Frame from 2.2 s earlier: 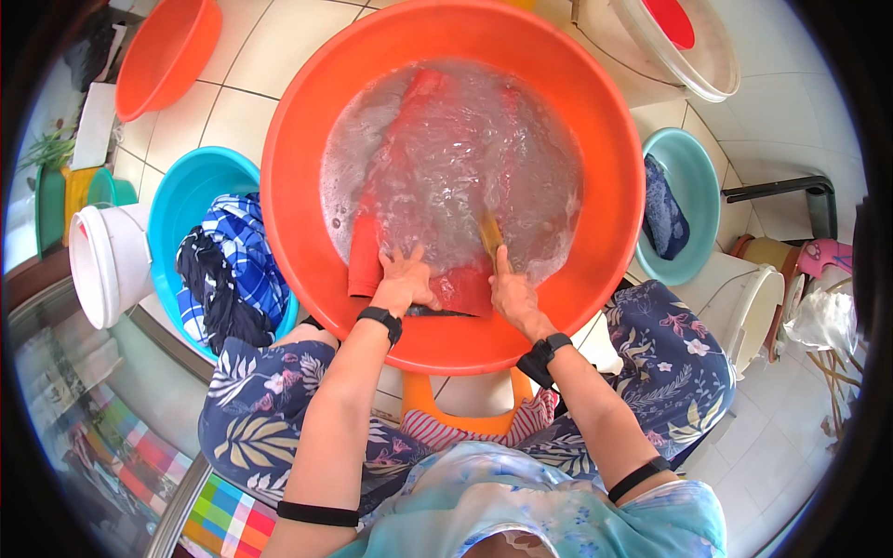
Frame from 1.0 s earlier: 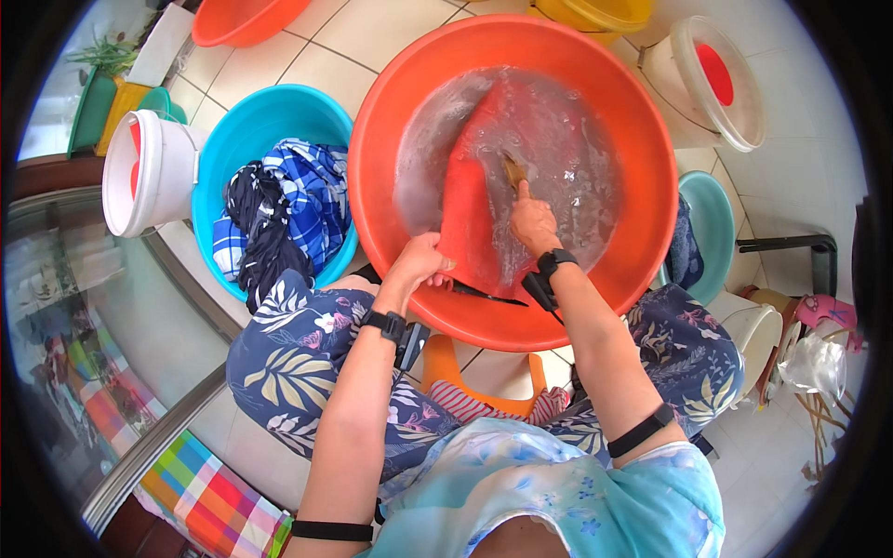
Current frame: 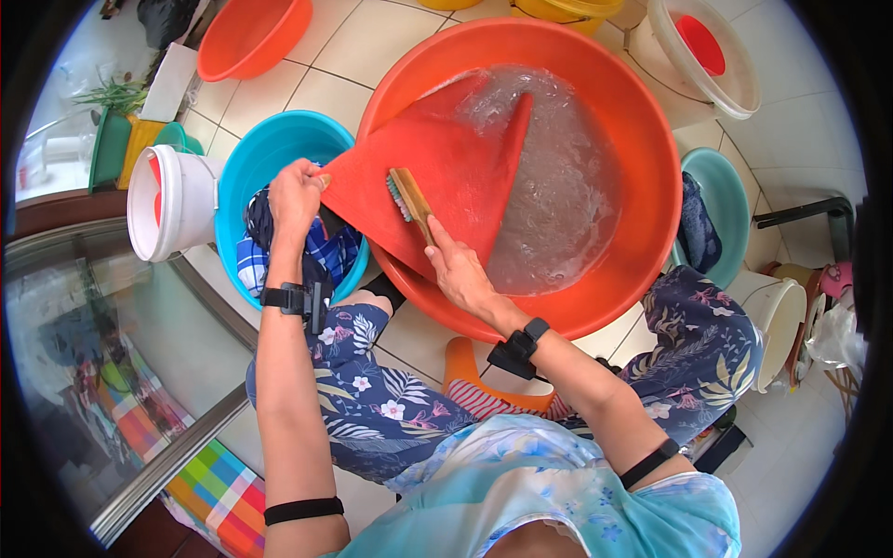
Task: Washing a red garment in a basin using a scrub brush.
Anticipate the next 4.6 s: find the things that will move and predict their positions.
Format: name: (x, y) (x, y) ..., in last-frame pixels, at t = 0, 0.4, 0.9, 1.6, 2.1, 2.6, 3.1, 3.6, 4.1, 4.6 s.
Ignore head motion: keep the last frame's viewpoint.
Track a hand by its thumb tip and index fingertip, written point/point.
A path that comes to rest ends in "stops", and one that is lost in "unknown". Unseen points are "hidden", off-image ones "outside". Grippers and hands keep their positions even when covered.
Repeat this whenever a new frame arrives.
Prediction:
red garment with black lining: (435, 174) (439, 184) (449, 183) (476, 168) (481, 189) (487, 159) (403, 193) (415, 189) (428, 181) (385, 189)
wooden scrub brush: (412, 199) (518, 214) (530, 221) (598, 174) (621, 185) (652, 179) (438, 226) (427, 235) (438, 236) (405, 231)
left hand: (321, 178)/(316, 177) (332, 186)/(332, 185) (359, 207)/(359, 205) (454, 276)/(434, 259) (568, 228)/(479, 200) (461, 163)/(464, 144) (316, 172)/(322, 163) (309, 195)/(311, 177) (344, 202)/(360, 170) (300, 205)/(313, 171)
right hand: (429, 253)/(435, 220) (483, 253)/(498, 260) (488, 261)/(493, 257) (531, 179)/(530, 183) (540, 202)/(538, 189) (587, 164)/(581, 160) (415, 274)/(420, 279) (424, 256)/(439, 275) (463, 248)/(468, 269) (432, 259)/(440, 239)

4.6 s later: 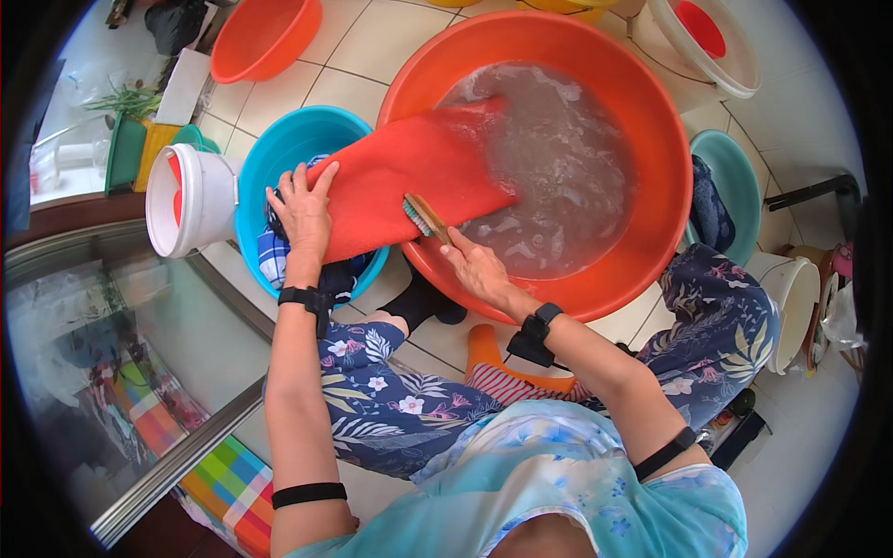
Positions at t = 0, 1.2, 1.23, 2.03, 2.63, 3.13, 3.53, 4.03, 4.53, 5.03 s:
red garment with black lining: (405, 179) (434, 165) (431, 161) (424, 163) (431, 160) (435, 155) (435, 160) (433, 157) (419, 160) (419, 157)
wooden scrub brush: (426, 219) (410, 178) (406, 173) (418, 210) (417, 203) (430, 195) (429, 211) (578, 178) (426, 136) (450, 121)
left hand: (321, 196)/(333, 163) (400, 238)/(372, 159) (399, 238)/(372, 159) (405, 243)/(371, 163) (410, 242)/(378, 159) stops
right hand: (453, 244)/(459, 226) (426, 213)/(440, 188) (419, 207)/(432, 185) (423, 223)/(425, 226) (426, 222)/(429, 215) (431, 217)/(429, 225) (437, 232)/(437, 233) (560, 182)/(563, 186) (429, 162)/(445, 148) (444, 154)/(463, 139)

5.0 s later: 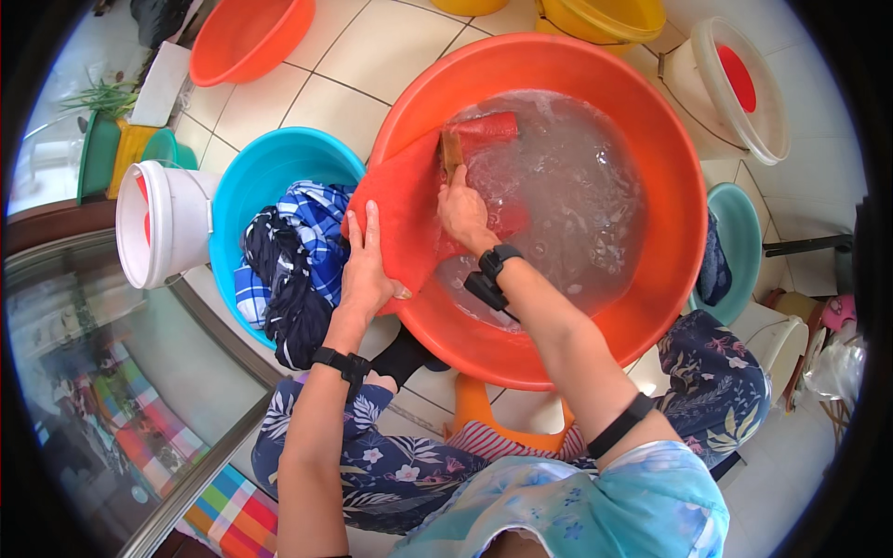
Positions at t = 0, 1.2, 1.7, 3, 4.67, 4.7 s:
wooden scrub brush: (451, 155) (474, 242) (528, 236) (417, 194) (500, 239) (509, 243)
right hand: (441, 193)/(462, 175) (481, 277)/(492, 246) (534, 266)/(542, 237) (427, 230)/(439, 210) (503, 269)/(515, 242) (513, 274)/(524, 245)

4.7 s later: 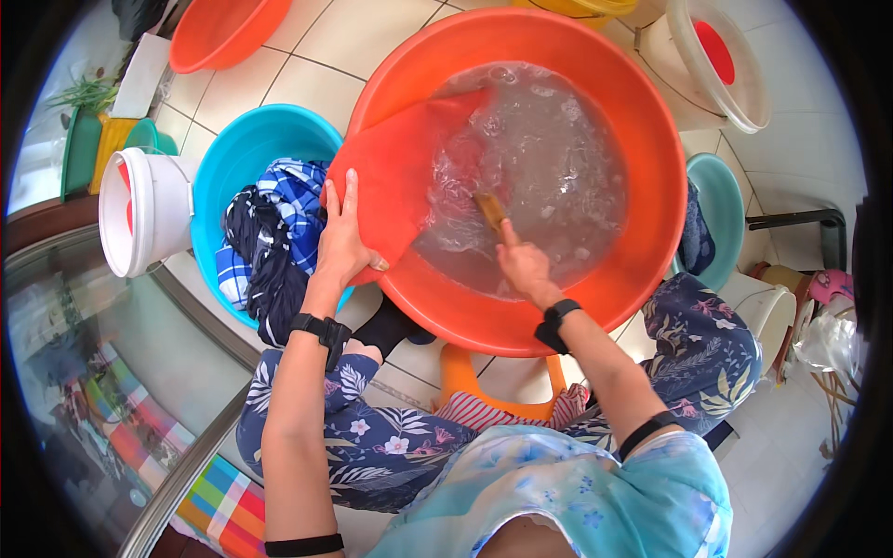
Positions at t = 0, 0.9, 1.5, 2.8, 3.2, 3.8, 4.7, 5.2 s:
red garment with black lining: (402, 170) (404, 173) (414, 176) (523, 171) (458, 220) (399, 211) (418, 221) (409, 225)
wooden scrub brush: (493, 212) (498, 213) (521, 222) (582, 218) (532, 260) (417, 243) (553, 215) (420, 199)
left hand: (379, 265)/(349, 169) (382, 263)/(349, 167) (365, 216)/(322, 148) (468, 117)/(496, 114) (391, 221)/(403, 221) (376, 278)/(360, 201) (392, 285)/(371, 207) (401, 282)/(377, 208)
right hand: (497, 242)/(508, 214) (511, 243)/(517, 212) (525, 248)/(532, 226) (596, 225)/(589, 239) (546, 258)/(547, 273) (439, 280)/(447, 246) (550, 234)/(559, 225) (429, 243)/(439, 216)

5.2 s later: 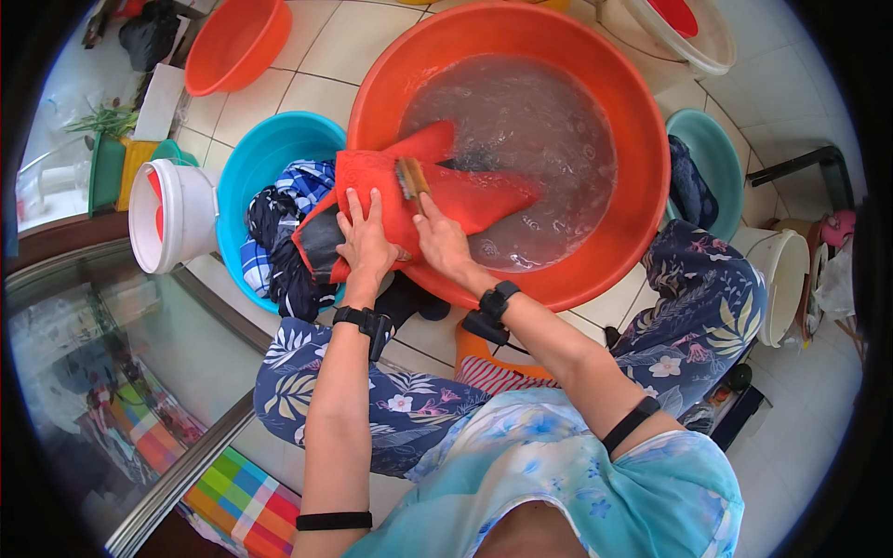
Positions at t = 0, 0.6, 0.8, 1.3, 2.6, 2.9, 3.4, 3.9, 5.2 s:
wooden scrub brush: (413, 180) (422, 186) (493, 190) (514, 176) (494, 185) (516, 189) (436, 206) (429, 208) (498, 242)
left hand: (403, 256)/(375, 191) (401, 256)/(376, 190) (404, 255)/(378, 189) (405, 259)/(379, 193) (400, 260)/(377, 191) (396, 260)/(381, 191) (403, 260)/(383, 192) (407, 258)/(385, 192) (392, 194)/(374, 198)
right hand: (424, 217)/(432, 194) (436, 226)/(438, 200) (495, 222)/(498, 200) (516, 207)/(524, 190) (499, 212)/(507, 199) (510, 205)/(518, 196) (442, 232)/(447, 220) (432, 231)/(441, 223) (505, 239)/(509, 255)

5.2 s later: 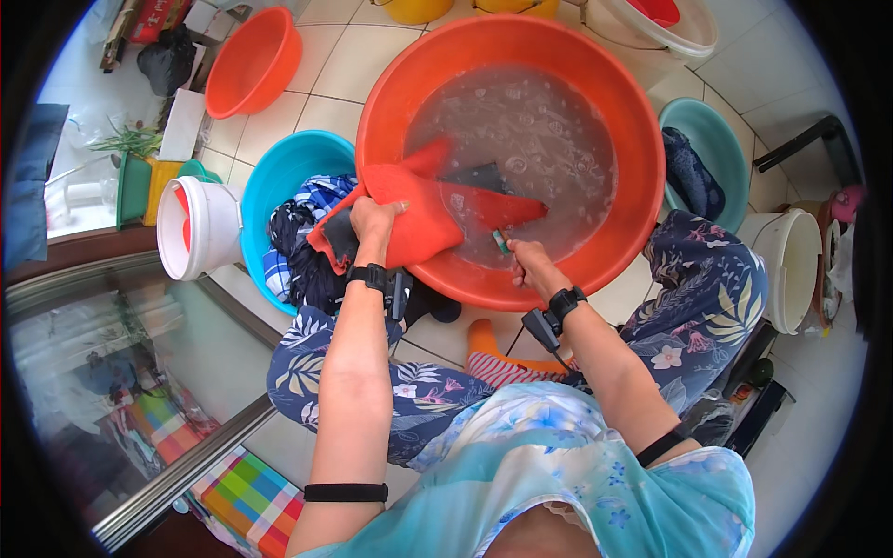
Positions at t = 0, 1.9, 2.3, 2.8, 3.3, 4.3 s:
red garment with black lining: (419, 212) (423, 219) (477, 205) (489, 193) (491, 199) (435, 223)
wooden scrub brush: (502, 244) (476, 202) (511, 218) (530, 211) (529, 216) (451, 253)
left hand: (401, 205)/(385, 208) (370, 249)/(375, 250) (447, 245)/(429, 215) (439, 237)/(425, 222) (435, 215)/(417, 193) (422, 253)/(371, 231)
right hand: (509, 241)/(514, 257) (486, 220)/(494, 208) (506, 237)/(515, 232) (525, 226)/(534, 221) (526, 229)/(537, 221) (458, 278)/(465, 259)

